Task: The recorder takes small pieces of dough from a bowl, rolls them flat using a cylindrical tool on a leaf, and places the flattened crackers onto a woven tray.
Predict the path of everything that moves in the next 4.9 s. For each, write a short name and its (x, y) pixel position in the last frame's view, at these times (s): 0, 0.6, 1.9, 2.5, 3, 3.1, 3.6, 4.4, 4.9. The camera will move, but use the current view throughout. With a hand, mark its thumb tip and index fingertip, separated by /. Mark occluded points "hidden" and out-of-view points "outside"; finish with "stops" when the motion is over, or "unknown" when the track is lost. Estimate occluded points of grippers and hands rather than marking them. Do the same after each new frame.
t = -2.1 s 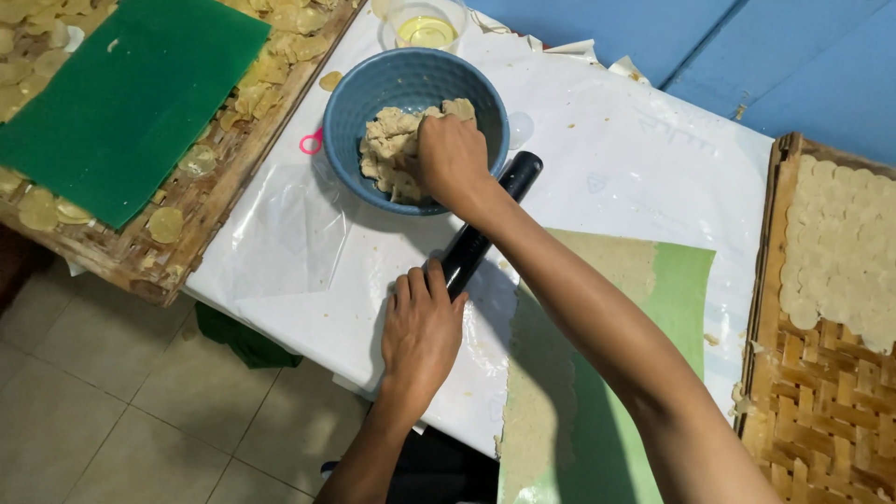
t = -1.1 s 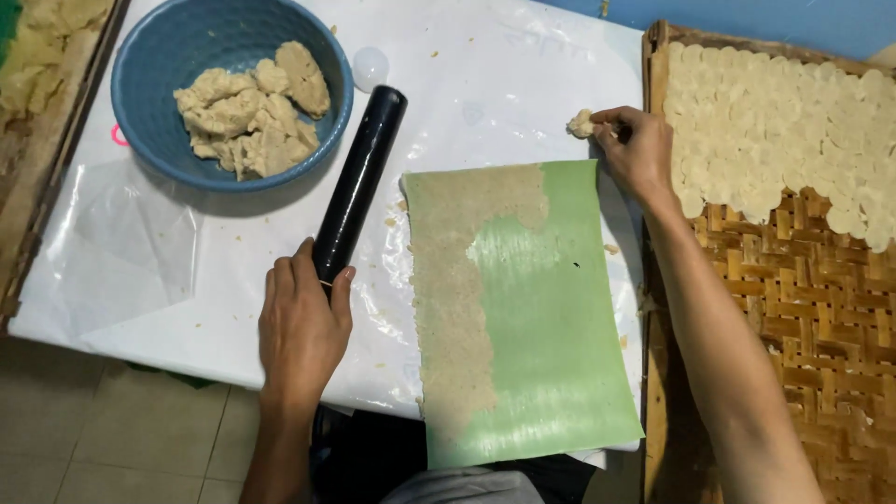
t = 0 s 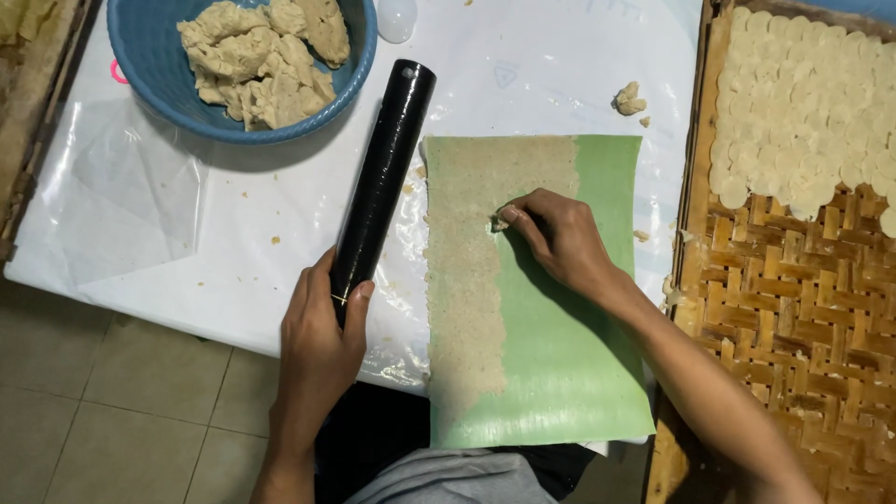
black rolling pin: (379, 189) (396, 175) (477, 169) (515, 200) (510, 228) (510, 229) (512, 228) (507, 227) (510, 265)
green leaf sheet with flattened dough: (535, 291) (535, 291) (535, 291) (500, 316) stops
left hand: (360, 290)/(342, 249) (370, 288)/(347, 244) (419, 266)/(392, 217) (434, 248)/(431, 193) (468, 239)/(475, 201) (474, 243)/(475, 198) (494, 227)/(475, 179) (484, 171)/(461, 111) (477, 267)/(455, 209)
right hand: (504, 215)/(506, 218) (506, 230)/(500, 216) (559, 190)/(550, 167) (624, 197)/(629, 201) (532, 199)/(550, 149) (535, 200)/(548, 149) (540, 198)/(555, 152) (537, 193)/(561, 138) (538, 277)/(554, 228)

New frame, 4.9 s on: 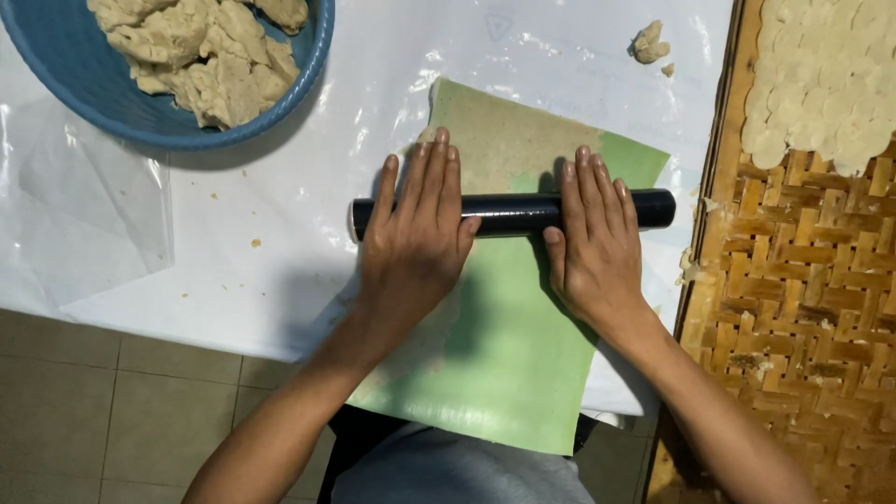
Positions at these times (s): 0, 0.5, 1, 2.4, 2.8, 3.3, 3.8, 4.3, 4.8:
black rolling pin: (514, 214) (509, 266) (513, 214) (524, 230) stops
small lump of dough: (650, 43) (650, 43) (650, 43) (650, 43) (664, 6) (677, 0) outside (710, 32) (688, 44)
left hand: (476, 218)/(447, 151) (457, 330)/(458, 270) (497, 221)/(450, 152) (505, 252)/(477, 183) (497, 256)/(471, 190) stops
right hand: (547, 226)/(569, 165) (550, 313)/(566, 274) (537, 194)/(550, 134) (674, 38)/outside (671, 10)/outside (658, 19)/(647, 11) outside/(680, 23) (710, 26)/(714, 9) (707, 52)/(698, 12)

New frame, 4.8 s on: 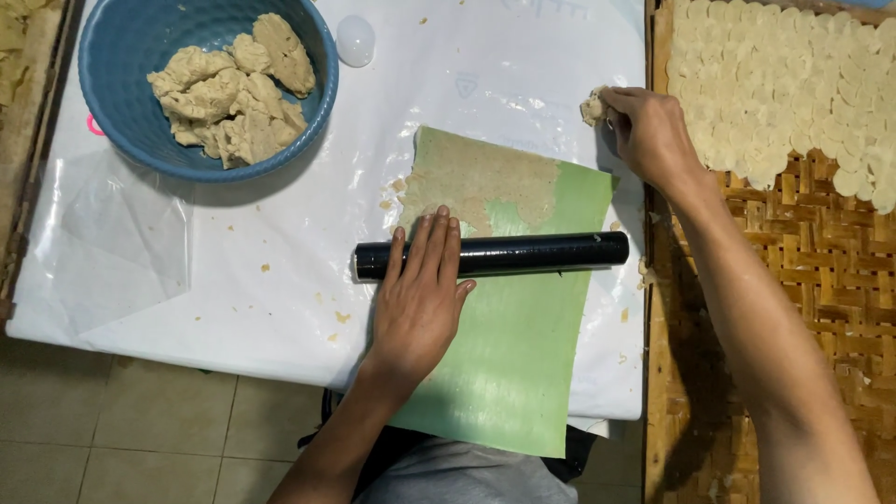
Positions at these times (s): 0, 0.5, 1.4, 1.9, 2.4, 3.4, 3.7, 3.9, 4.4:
black rolling pin: (491, 255) (495, 263) (498, 280) (492, 288) (495, 290) (489, 230) (492, 255) (492, 226) (495, 218)
left hand: (473, 282)/(449, 221) (474, 303)/(455, 240) (475, 332)/(460, 271) (472, 327)/(460, 279) (460, 307)/(463, 274) (455, 203)/(423, 158) (465, 261)/(432, 214) (455, 186)/(423, 141) (456, 172)/(421, 121)
right hand: (620, 120)/(606, 94) (614, 102)/(615, 101) (627, 126)/(605, 108) (522, 200)/(517, 189) (470, 255)/(470, 253) (487, 185)/(494, 134) (490, 244)/(500, 191) (487, 171)/(500, 122) (504, 138)/(513, 97)

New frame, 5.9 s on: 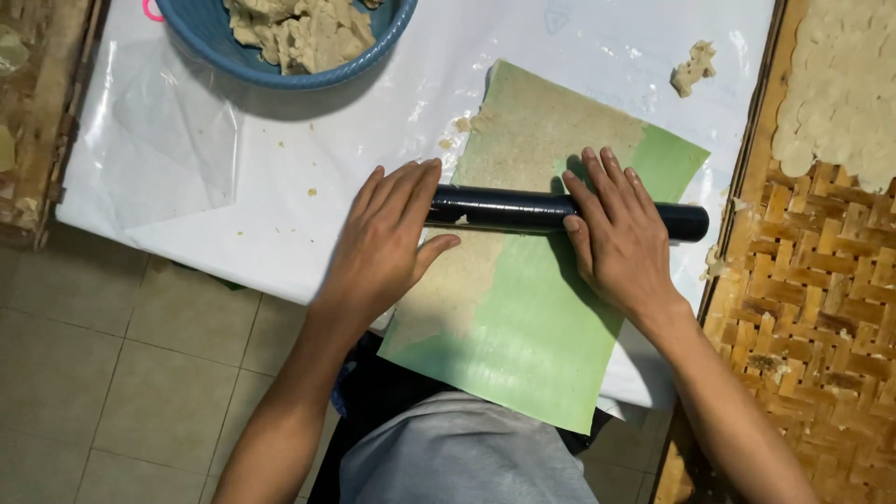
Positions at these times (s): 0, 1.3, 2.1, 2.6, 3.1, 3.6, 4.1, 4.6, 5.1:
black rolling pin: (546, 213) (550, 243) (551, 248) (553, 246) (560, 250) (563, 248) (557, 243) (565, 229) (556, 230)
left hand: (457, 238)/(440, 166) (440, 216)/(439, 205) (430, 137)/(436, 134) (446, 116)/(447, 116) (563, 149)/(571, 152) (561, 149)/(571, 141) (577, 171)/(589, 166) (559, 180)/(557, 120) (523, 243)/(527, 204)
right hand: (561, 215)/(564, 167) (560, 260)/(560, 233) (552, 266)/(561, 234) (552, 263)/(563, 233) (552, 266)/(565, 233) (553, 268)/(567, 231) (584, 180)/(592, 161) (600, 139)/(600, 131) (566, 145)/(561, 139)

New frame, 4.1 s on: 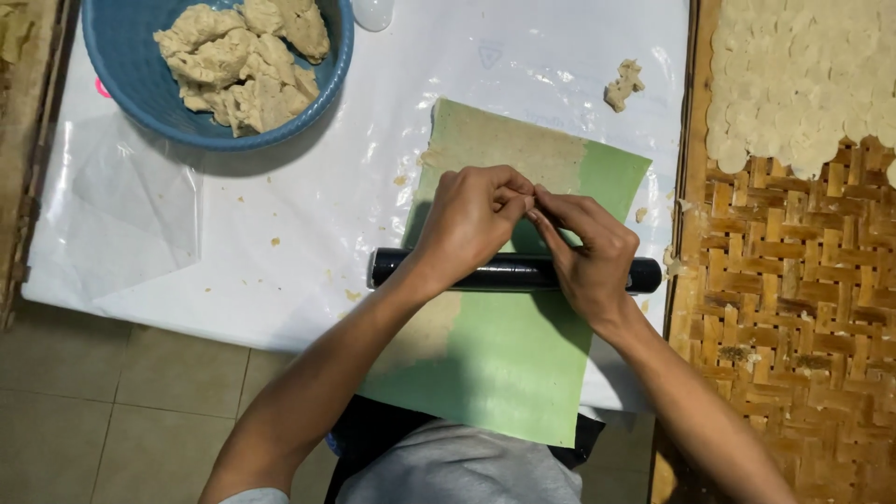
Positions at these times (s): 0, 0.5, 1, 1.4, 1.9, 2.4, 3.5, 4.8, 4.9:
black rolling pin: (515, 272) (518, 258) (515, 260) (514, 263) (516, 265) (516, 166) (520, 163) (515, 150) (516, 147)
left hand: (524, 203)/(534, 197) (505, 213)/(495, 159) (484, 275)/(483, 238) (484, 279)/(489, 239) (483, 285)/(494, 242) (483, 187)/(489, 143) (528, 165)/(486, 112) (521, 127)/(491, 73) (521, 124)/(494, 71)
right hand: (532, 210)/(535, 192) (545, 170)/(544, 163) (516, 179)/(512, 174) (513, 185)/(511, 180) (518, 187)/(521, 181) (561, 121)/(563, 116) (642, 97)/(637, 81) (648, 87)/(657, 98) (569, 166)/(570, 159)

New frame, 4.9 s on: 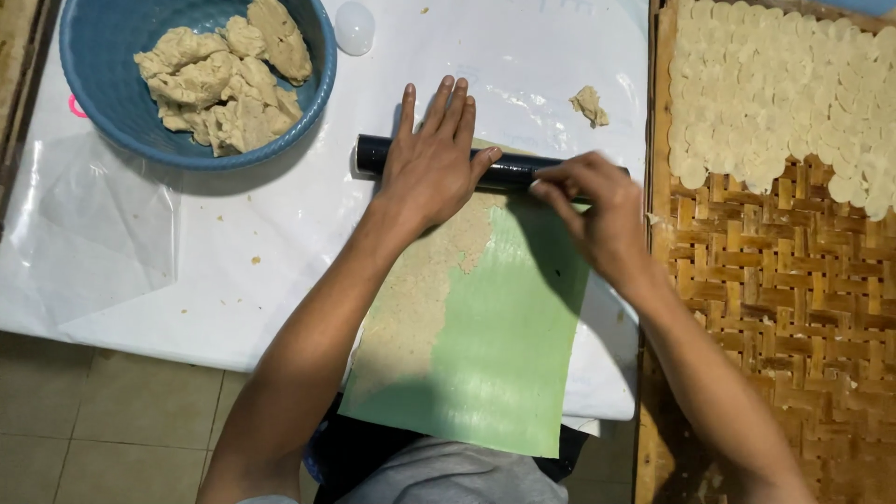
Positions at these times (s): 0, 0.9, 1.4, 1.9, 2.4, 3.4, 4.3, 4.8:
black rolling pin: (493, 169) (493, 187) (489, 196) (497, 229) (498, 277) (495, 200) (497, 177) (499, 191)
small lump of dough: (589, 106) (589, 106) (589, 106) (589, 106) (589, 106) (578, 127) stops
left hand: (497, 148)/(468, 101) (497, 184)/(468, 130) (479, 156)/(454, 103) (492, 230)/(463, 175) (484, 327)/(467, 266) (493, 157)/(454, 110) (489, 108)/(454, 65) (492, 137)/(468, 83)
right hand: (543, 185)/(544, 179) (511, 233)/(493, 218) (512, 158)/(529, 105) (514, 227)/(524, 174) (518, 319)/(524, 266) (596, 129)/(597, 120) (530, 225)/(528, 211) (524, 249)/(511, 213)

